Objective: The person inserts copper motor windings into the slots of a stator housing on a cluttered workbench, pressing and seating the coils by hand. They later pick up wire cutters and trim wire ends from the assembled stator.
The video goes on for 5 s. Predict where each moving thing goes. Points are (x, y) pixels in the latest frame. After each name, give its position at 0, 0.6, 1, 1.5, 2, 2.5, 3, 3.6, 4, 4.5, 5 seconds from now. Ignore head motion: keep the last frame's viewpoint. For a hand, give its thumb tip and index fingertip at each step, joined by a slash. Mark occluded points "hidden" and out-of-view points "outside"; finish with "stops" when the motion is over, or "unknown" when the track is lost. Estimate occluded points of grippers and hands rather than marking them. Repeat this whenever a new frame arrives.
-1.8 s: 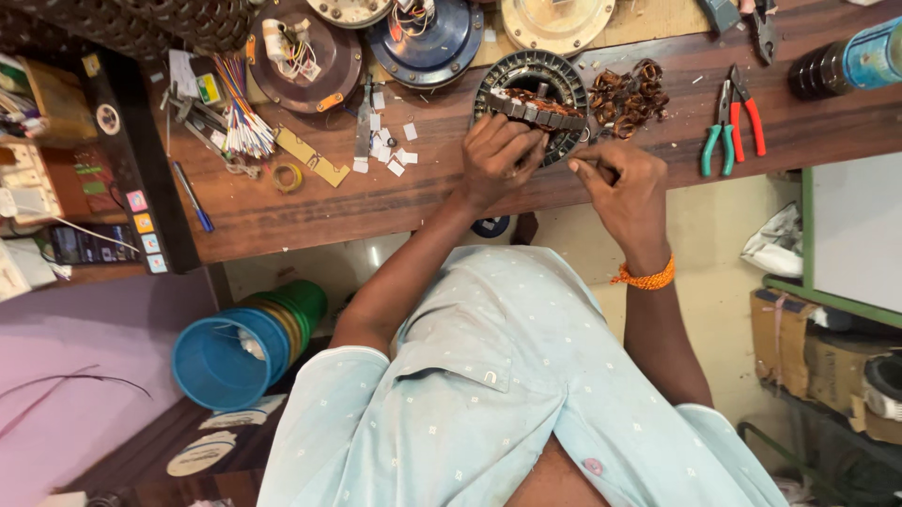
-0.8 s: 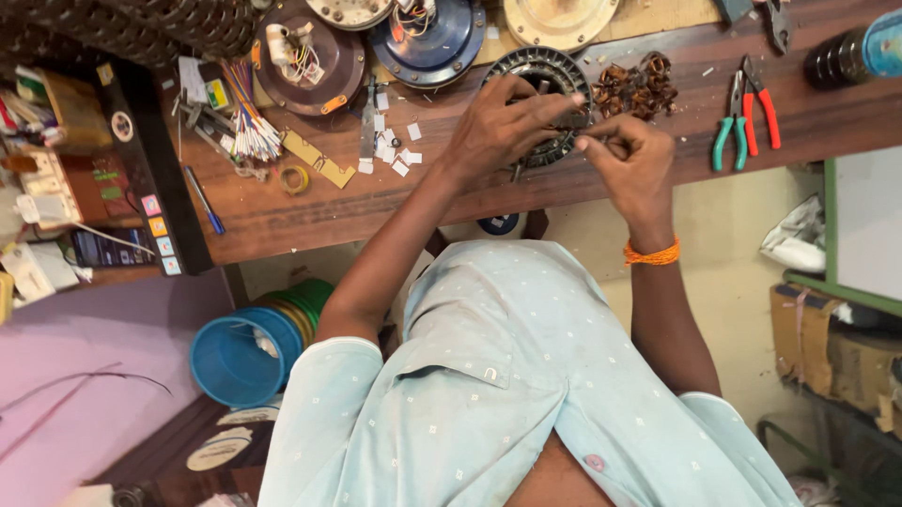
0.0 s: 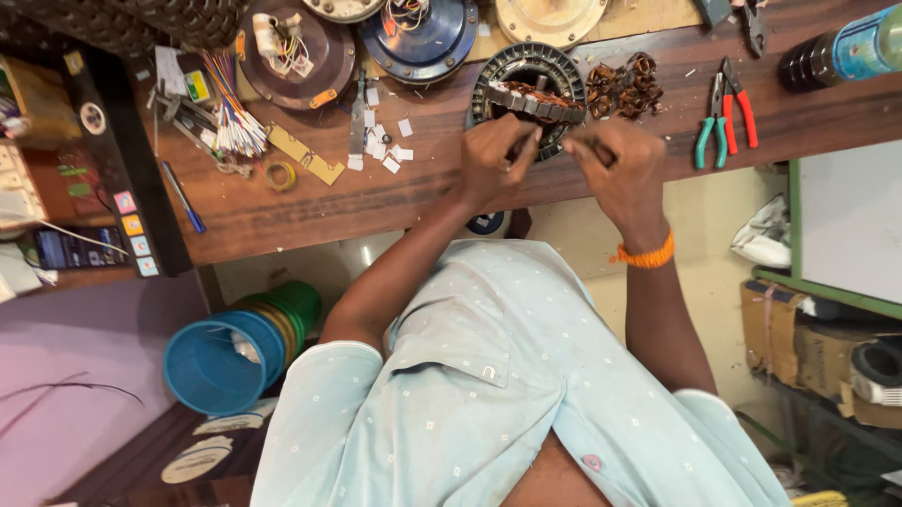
left hand: (536, 133)/(532, 131) (545, 120)/(538, 130) (558, 127)/(576, 88) (541, 136)/(558, 128) (542, 127)/(535, 129) (539, 127)/(530, 128) (545, 139)/(569, 115) (548, 139)/(555, 128) (538, 125)/(532, 133) stops
right hand: (571, 142)/(578, 138) (564, 75)/(568, 78) (599, 116)/(601, 115) (557, 141)/(561, 143) (564, 129)/(573, 121) (580, 85)/(584, 84) (567, 138)/(574, 134) (570, 159)/(579, 150) (553, 88)/(558, 80) (590, 122)/(593, 119) (566, 143)/(571, 138)

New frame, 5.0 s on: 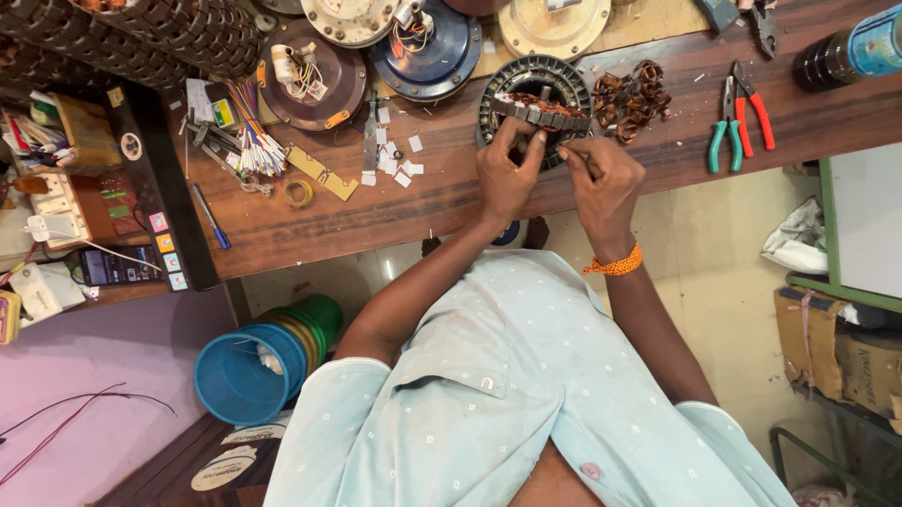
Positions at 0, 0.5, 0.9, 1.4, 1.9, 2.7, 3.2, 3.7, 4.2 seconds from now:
left hand: (541, 134)/(534, 137) (552, 150)/(548, 140) (544, 134)/(544, 138) (546, 128)/(542, 136) (544, 130)/(538, 136) (544, 138)/(544, 137) (551, 126)/(550, 132) (549, 143)/(548, 128) (549, 136)/(540, 138)
right hand: (565, 151)/(569, 146) (580, 157)/(584, 149) (562, 91)/(565, 91) (565, 79)/(569, 79) (576, 134)/(580, 131) (560, 101)/(568, 96) (593, 110)/(596, 112) (562, 158)/(562, 155) (566, 114)/(575, 112)

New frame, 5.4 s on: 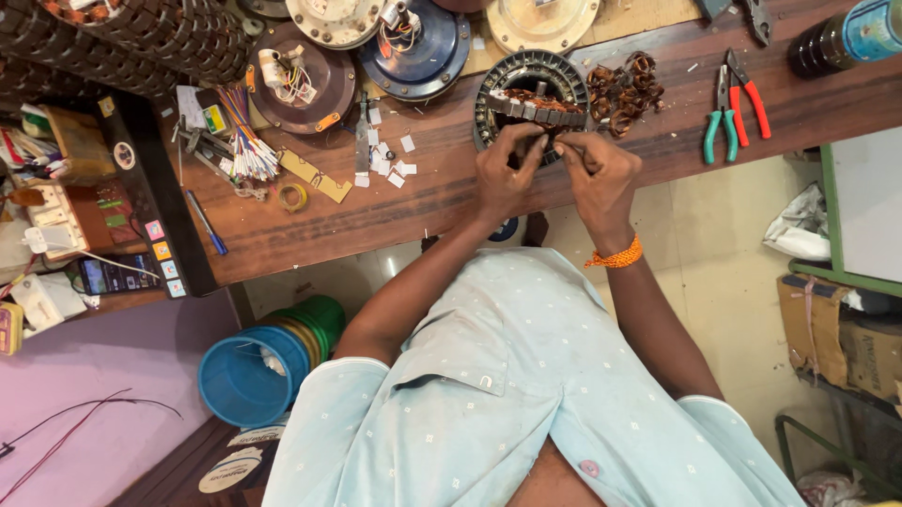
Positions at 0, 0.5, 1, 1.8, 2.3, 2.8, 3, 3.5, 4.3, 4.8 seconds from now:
stator with copper windings: (536, 111) (535, 109) (535, 107) (537, 111) (531, 108) (538, 104) (539, 106) (547, 94) (568, 87) (541, 95)
left hand: (543, 140)/(540, 129) (546, 135)/(542, 134) (539, 125)/(532, 134) (542, 155)/(555, 137) (540, 132)/(539, 133) (547, 126)/(544, 130) (542, 127)/(536, 130) (549, 130)/(579, 108) (577, 112)/(565, 95) (563, 116)/(557, 105)
right hand: (564, 145)/(565, 134) (570, 148)/(576, 142) (571, 89)/(573, 86) (553, 158)/(559, 158) (561, 98)/(565, 91) (580, 117)/(585, 114) (568, 131)/(575, 128) (586, 133)/(588, 125) (616, 112)/(613, 99) (576, 81)/(578, 78)

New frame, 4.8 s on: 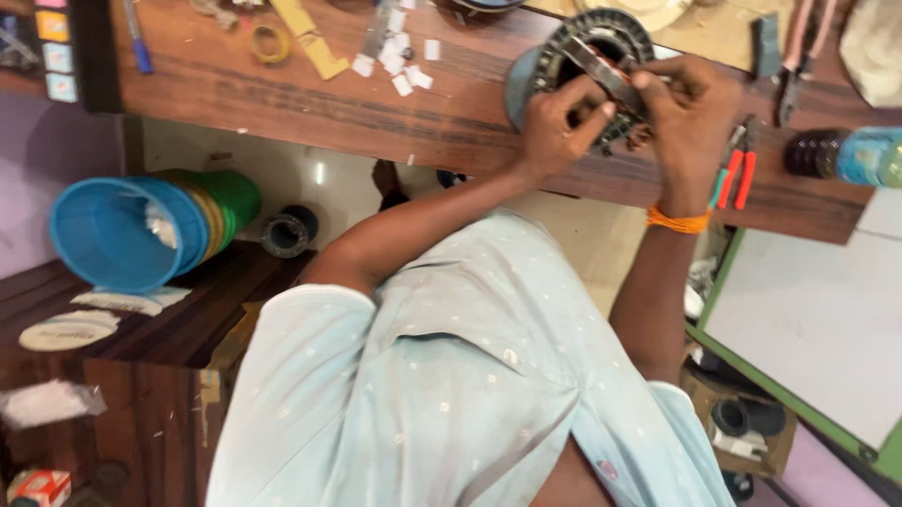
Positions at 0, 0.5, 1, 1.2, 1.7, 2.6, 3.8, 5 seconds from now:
stator with copper windings: (603, 75) (626, 66) (623, 65) (621, 65) (619, 102) (593, 87) (603, 93) (592, 92)
left hand: (612, 107)/(612, 93) (638, 90)/(636, 51) (634, 90)/(628, 63) (635, 88)/(628, 58) (610, 121)/(679, 73) (574, 134)/(598, 129) (600, 127)/(635, 104) (573, 124)/(595, 125)
right hand: (645, 78)/(647, 75) (682, 50)/(684, 46) (685, 55)/(690, 47) (691, 54)/(695, 59) (672, 105)/(676, 95) (587, 167)/(597, 163) (630, 114)/(637, 117) (582, 143)/(587, 139)

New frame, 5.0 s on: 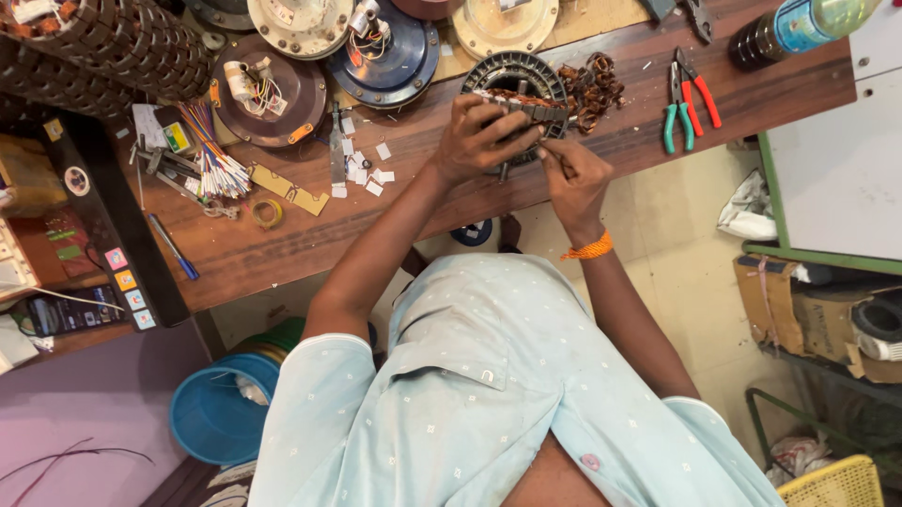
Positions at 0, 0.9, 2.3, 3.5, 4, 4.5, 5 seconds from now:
stator with copper windings: (524, 108) (518, 104) (509, 105) (515, 109) (503, 100) (505, 94) (511, 104)
left hand: (525, 139)/(542, 130) (525, 124)/(518, 123) (520, 125)/(511, 126) (512, 126)/(522, 104) (499, 135)/(519, 124) (503, 143)/(519, 126) (512, 134)/(507, 130)
right hand: (543, 149)/(545, 143) (557, 86)/(558, 86) (533, 88)/(539, 82) (540, 135)/(544, 132) (529, 149)/(536, 141) (533, 151)/(537, 141) (540, 126)/(548, 116)

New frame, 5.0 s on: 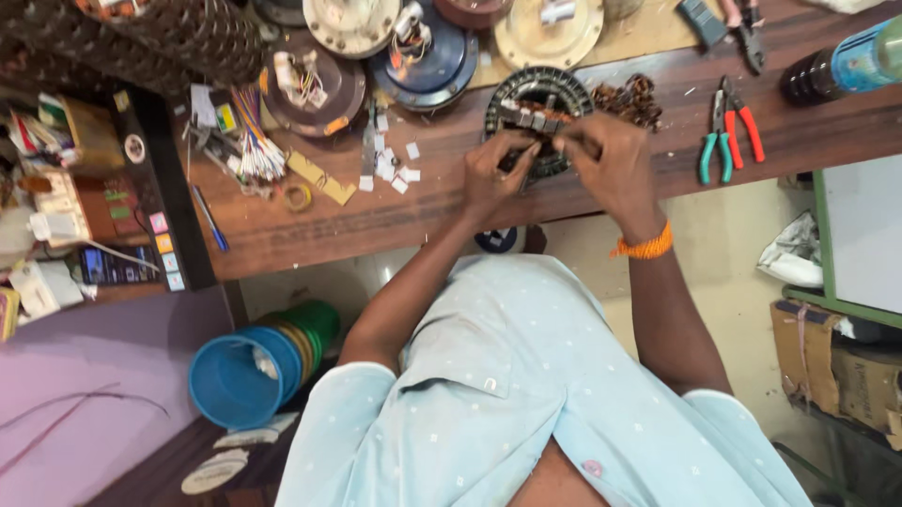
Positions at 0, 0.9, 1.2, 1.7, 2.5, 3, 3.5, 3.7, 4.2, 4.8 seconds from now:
stator with copper windings: (536, 120) (546, 116) (556, 121) (549, 126) (537, 117) (548, 120) (549, 123) (547, 120) (542, 117) (549, 123)
left hand: (534, 150)/(530, 145) (545, 136)/(538, 126) (555, 143)/(572, 89) (549, 163)/(561, 147) (542, 137)/(532, 142) (539, 156)/(571, 140) (553, 156)/(562, 139) (551, 147)/(549, 138) (545, 137)/(539, 127) (545, 150)/(574, 130)
right hand: (561, 145)/(571, 135) (577, 92)/(580, 89) (589, 130)/(593, 125) (558, 162)/(562, 160) (568, 101)/(572, 98) (582, 157)/(586, 153) (573, 167)/(579, 159) (581, 163)/(586, 154) (580, 103)/(582, 100) (572, 159)/(580, 157)

